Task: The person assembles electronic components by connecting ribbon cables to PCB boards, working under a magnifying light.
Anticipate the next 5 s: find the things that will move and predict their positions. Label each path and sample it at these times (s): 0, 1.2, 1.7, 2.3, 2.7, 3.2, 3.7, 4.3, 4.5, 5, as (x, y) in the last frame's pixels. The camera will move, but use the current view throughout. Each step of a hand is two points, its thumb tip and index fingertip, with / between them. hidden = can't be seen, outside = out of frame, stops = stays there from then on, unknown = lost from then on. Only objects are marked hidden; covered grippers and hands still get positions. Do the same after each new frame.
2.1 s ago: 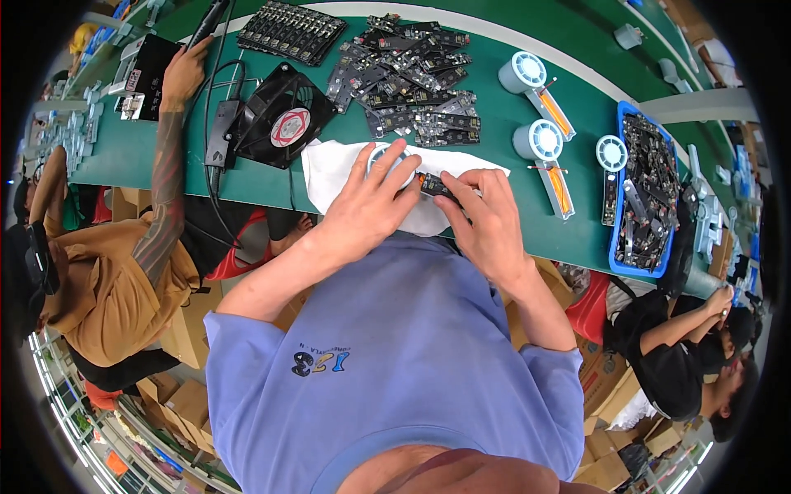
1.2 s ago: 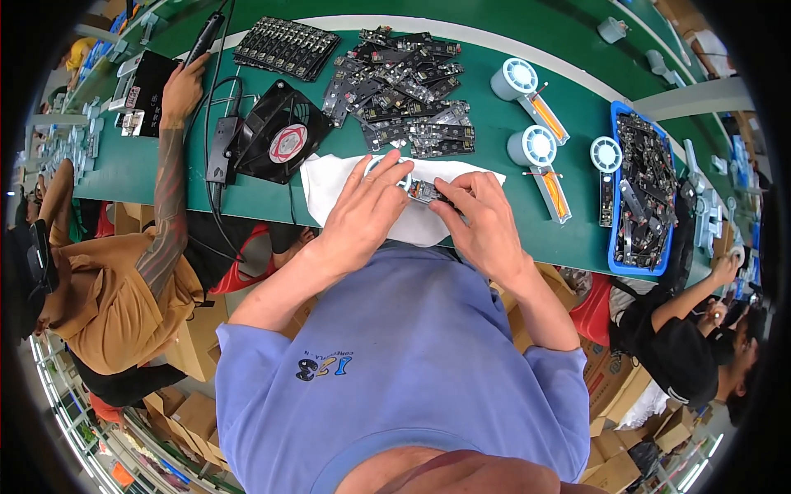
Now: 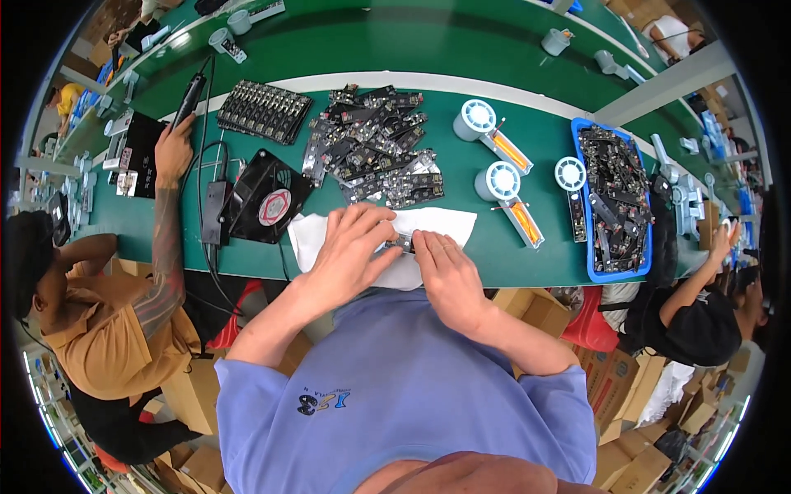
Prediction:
light blue handheld fan body: (398, 241) (332, 22) stops
narrow black circuit board: (407, 243) (357, 31) stops
light blue handheld fan body: (492, 135) (493, 132) (405, 258) (403, 253) (405, 259) (400, 260) (408, 255) (409, 259) stops
narrow black circuit board: hidden hidden hidden (415, 162) (458, 217) (444, 256) (447, 254) (442, 255) (444, 253) (449, 252)
left hand: (394, 252)/(391, 238) (383, 256)/(386, 244) (388, 274)/(387, 232) (402, 270)/(410, 262) (403, 256)/(404, 249) (406, 255)/(405, 248) (412, 252)/(410, 243) (413, 253)/(414, 246) (413, 253)/(416, 246) (422, 255)/(420, 249)
right hand: (424, 263)/(420, 234) (487, 139)/(491, 113) (421, 230)/(409, 203) (439, 177)/(428, 164) (453, 220)/(450, 216) (437, 256)/(444, 238) (436, 251)/(432, 232) (435, 259)/(432, 235) (434, 255)/(432, 234) (433, 250)/(437, 239)

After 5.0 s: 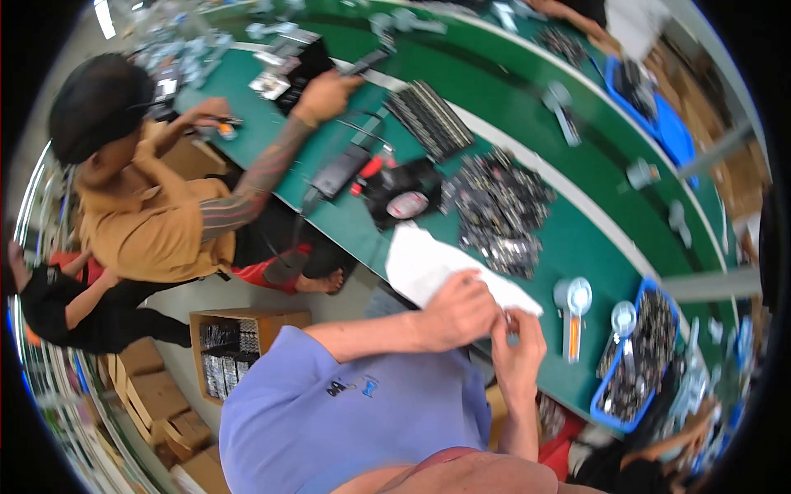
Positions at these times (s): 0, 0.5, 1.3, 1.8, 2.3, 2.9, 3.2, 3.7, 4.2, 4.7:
light blue handheld fan body: (487, 317) (490, 310) (490, 300) hidden hidden (484, 308) (481, 311) (480, 308) (481, 307) (487, 319)
narrow black circuit board: (512, 327) (513, 319) (518, 312) hidden hidden (505, 315) stops
left hand: (490, 317)/(493, 312) (495, 311)/(497, 304) (496, 310)/(499, 299) (492, 316)/(501, 299) (500, 311)/(506, 301) (484, 307)/(494, 302) (485, 316)/(493, 310) (483, 313)/(490, 309) (485, 311)/(493, 308) (490, 321)/(493, 316)
right hand: (501, 318)/(509, 312) (503, 310)/(510, 306) (506, 308)/(511, 301) (514, 293)/(518, 282) (516, 307)/(519, 295) (505, 312)/(506, 303) (501, 319)/(501, 311) (499, 318)/(501, 310) (498, 318)/(503, 309) (508, 319)/(509, 317)

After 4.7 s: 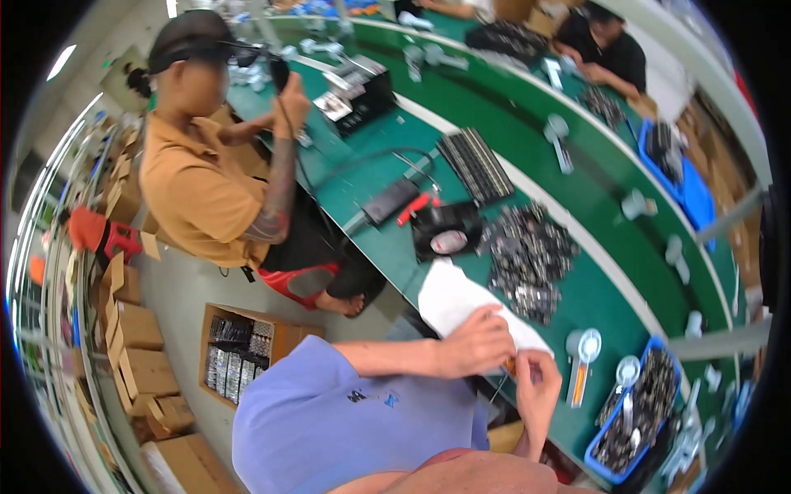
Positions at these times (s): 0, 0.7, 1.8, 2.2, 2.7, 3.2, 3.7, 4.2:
light blue handheld fan body: (501, 354) (494, 336) (488, 334) (491, 335) (491, 331) (492, 332) (493, 345) (484, 344)
narrow black circuit board: (515, 358) (511, 355) (485, 363) (486, 364) (488, 361) (489, 363) (510, 370) (504, 366)
left hand: (503, 357)/(507, 353) (491, 367)/(499, 351) (473, 367)/(479, 356) (469, 372)/(475, 360) (471, 373)/(474, 362) (472, 371)/(472, 353) (486, 350)/(499, 339) (470, 351)/(485, 344)
right hand: (520, 357)/(521, 356) (513, 343)/(510, 342) (489, 361)/(489, 356) (484, 367)/(487, 360) (484, 374)/(488, 363) (488, 368)/(494, 355) (497, 368)/(524, 353) (495, 368)/(509, 354)

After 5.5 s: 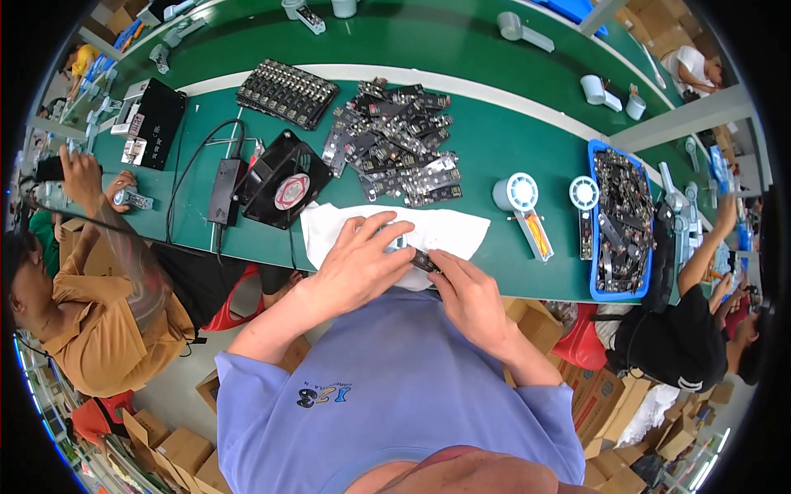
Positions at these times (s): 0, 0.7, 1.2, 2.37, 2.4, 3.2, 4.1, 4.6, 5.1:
light blue handheld fan body: (407, 252) (452, 155) (449, 22) (407, 19) stops
narrow black circuit board: (428, 263) (481, 164) (461, 25) (428, 27) stops
light blue handheld fan body: (601, 94) (601, 94) (601, 94) (384, 234) (386, 234) (392, 217) (373, 237) (408, 214) (385, 235)
left hand: (405, 266)/(410, 251) (390, 280)/(395, 269) (401, 268)/(406, 254) (377, 278)/(379, 224) (372, 274)/(383, 225) (393, 245)/(397, 235) (366, 262)/(371, 254) (362, 272)/(365, 263) (392, 247)/(392, 239)
right hand: (433, 277)/(433, 255) (476, 190)/(474, 172) (450, 47)/(454, 43) (445, 189)/(439, 172) (447, 166)/(442, 150) (449, 99)/(448, 89) (456, 287)/(461, 279) (447, 279)/(454, 272) (418, 272)/(421, 256)

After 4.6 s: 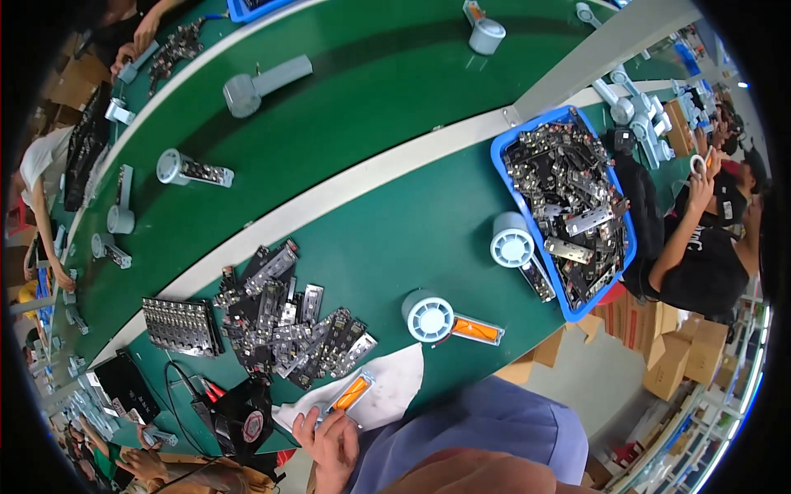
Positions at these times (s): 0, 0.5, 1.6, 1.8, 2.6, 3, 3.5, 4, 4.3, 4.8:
light blue handheld fan body: (339, 405) (346, 367) (345, 334) (348, 342) (367, 333) (367, 331) stops
narrow black circuit board: hidden hidden (416, 397) (397, 390) (372, 391) (389, 385) (370, 391) (368, 389) (370, 388) (373, 393)
left hand: (347, 424)/(343, 422) (352, 403)/(347, 405) (342, 406)/(340, 399) (345, 406)/(342, 397) (355, 399)/(348, 399) stops
right hand: (428, 337)/(431, 322) (399, 349)/(393, 331) (401, 412)/(396, 395) (384, 401)/(378, 382) (368, 397)/(359, 381) (374, 396)/(364, 370) (369, 393)/(357, 383) (368, 392)/(358, 379) (369, 393)/(359, 379) (367, 400)/(358, 387)

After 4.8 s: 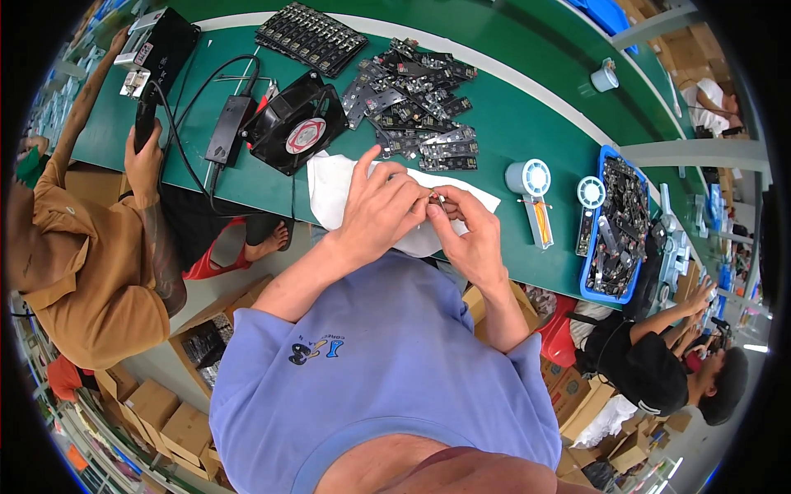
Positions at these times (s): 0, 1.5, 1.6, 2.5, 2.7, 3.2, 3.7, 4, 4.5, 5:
left hand: (420, 201)/(421, 195) (409, 219)/(419, 213) (414, 214)/(422, 206) (422, 207)/(424, 199) (422, 207)/(423, 199) (422, 207)/(424, 199) (422, 207)/(425, 198) (420, 206)/(425, 199) (420, 207)/(427, 198) (421, 211)/(424, 205)

